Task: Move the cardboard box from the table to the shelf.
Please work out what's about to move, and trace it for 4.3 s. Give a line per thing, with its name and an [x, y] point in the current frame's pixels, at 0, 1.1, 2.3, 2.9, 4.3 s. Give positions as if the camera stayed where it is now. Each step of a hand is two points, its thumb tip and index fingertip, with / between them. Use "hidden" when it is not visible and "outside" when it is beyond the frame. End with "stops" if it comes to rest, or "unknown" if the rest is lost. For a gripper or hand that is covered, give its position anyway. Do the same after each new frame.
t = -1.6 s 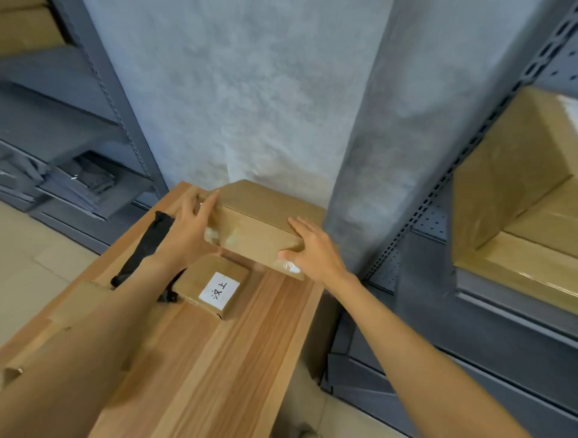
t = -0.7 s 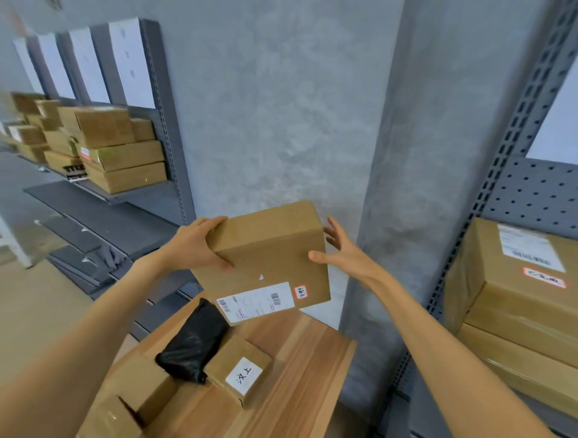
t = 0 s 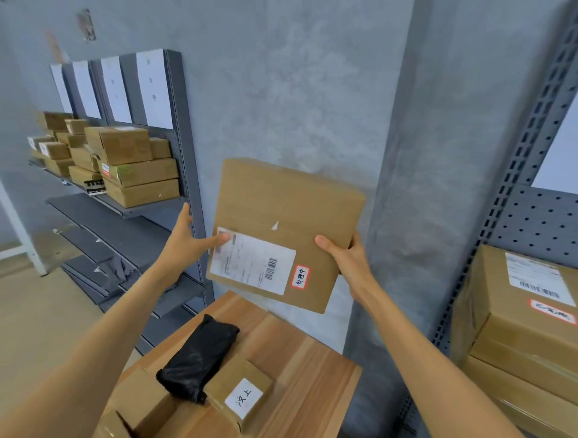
large flat cardboard box: [283, 235] [263, 204] [343, 169] [488, 198] hidden
left hand: [229, 234]/[188, 202] [261, 247]/[236, 231] [301, 187]/[294, 169] [445, 215]/[426, 190] unknown
right hand: [314, 238]/[333, 226] [307, 221]/[307, 224] [390, 187]/[407, 178] outside unknown

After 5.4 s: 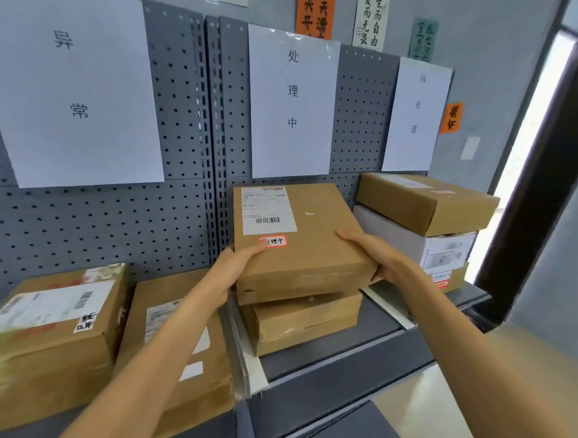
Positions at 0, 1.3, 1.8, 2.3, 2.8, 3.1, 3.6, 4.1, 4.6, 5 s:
large flat cardboard box: [300, 239] [292, 263] [291, 263] [294, 258] [294, 258] hidden hidden hidden hidden hidden
left hand: [269, 237]/[256, 243] [281, 258]/[266, 270] [265, 243]/[228, 241] [150, 249]/[129, 202] outside unknown
right hand: [338, 230]/[346, 241] [328, 245]/[339, 254] [320, 230]/[332, 213] [213, 225]/[213, 178] outside unknown

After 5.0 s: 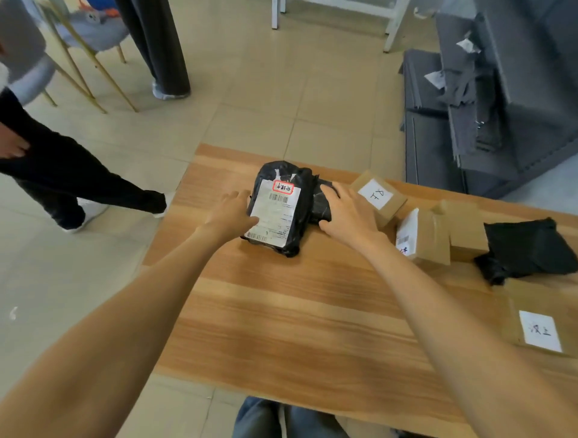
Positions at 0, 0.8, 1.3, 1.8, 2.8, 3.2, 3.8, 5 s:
black plastic parcel with white label: [278, 208] [278, 206] [268, 205] [276, 235] [318, 171] [322, 159] [359, 154] outside
left hand: [255, 217]/[247, 191] [275, 214]/[273, 212] [262, 210]/[261, 203] [272, 228]/[277, 209] [310, 141]/[310, 155] [311, 135]/[307, 141] [357, 128]/[347, 135] unknown
right hand: [323, 218]/[325, 182] [323, 214]/[323, 180] [332, 207]/[332, 171] [292, 228]/[292, 190] [322, 188]/[319, 181] [341, 170]/[337, 170] [440, 166]/[451, 130] unknown

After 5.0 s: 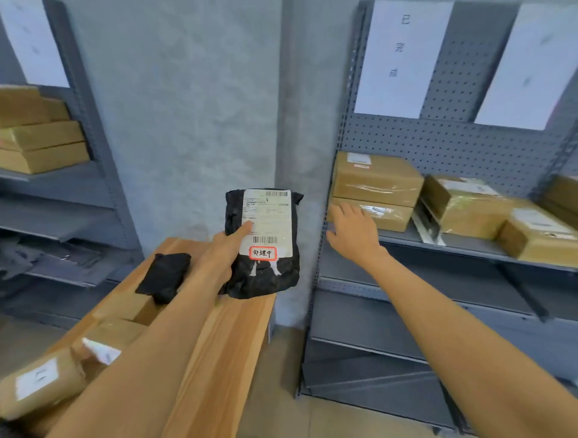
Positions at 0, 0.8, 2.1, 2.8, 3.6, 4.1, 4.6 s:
black plastic parcel with white label: [262, 242] [533, 258] outside outside outside outside outside
left hand: [253, 224]/[253, 231] [520, 229]/[481, 235] outside outside outside outside outside
right hand: [332, 228]/[334, 212] outside outside outside outside outside outside

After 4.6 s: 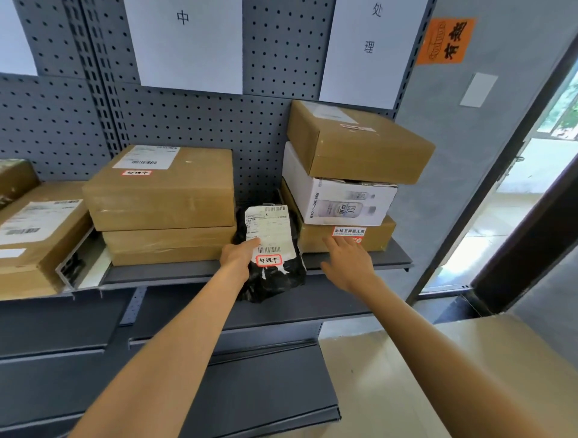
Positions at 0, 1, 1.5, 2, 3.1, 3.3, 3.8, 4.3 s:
black plastic parcel with white label: [269, 251] [266, 252] [264, 235] [258, 220] [261, 234] [261, 234] hidden hidden
left hand: [261, 243]/[255, 249] [263, 245]/[258, 251] [220, 248]/[217, 247] [210, 257]/[211, 249] [152, 306]/[143, 289] [78, 372]/[64, 340] unknown
right hand: [323, 259]/[326, 241] [260, 268]/[265, 272] [257, 243]/[258, 247] [256, 225]/[256, 232] [241, 299]/[241, 266] [179, 340]/[177, 293] outside unknown

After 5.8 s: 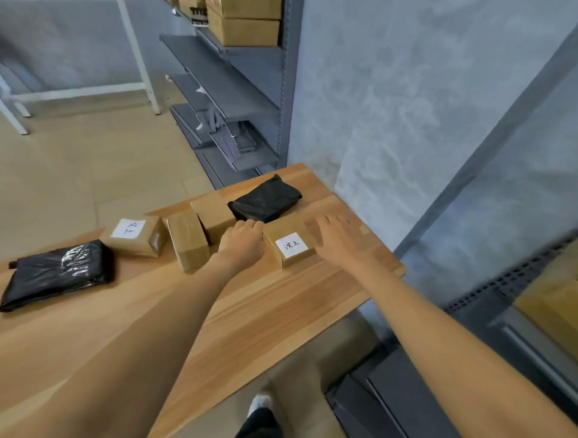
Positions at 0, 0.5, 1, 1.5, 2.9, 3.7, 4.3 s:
small flat cardboard box: [289, 240] [289, 240] [289, 240] [308, 214] [299, 163] [340, 173] [530, 330]
left hand: [260, 242]/[260, 223] [296, 254]/[283, 234] [297, 259]/[284, 230] [311, 224]/[296, 213] [289, 145]/[275, 142] [326, 140]/[323, 153] [535, 289]/[497, 283]
right hand: [320, 242]/[318, 219] [317, 248]/[322, 232] [321, 254]/[325, 240] [331, 221]/[339, 206] [320, 145]/[328, 137] [417, 205]/[435, 176] outside

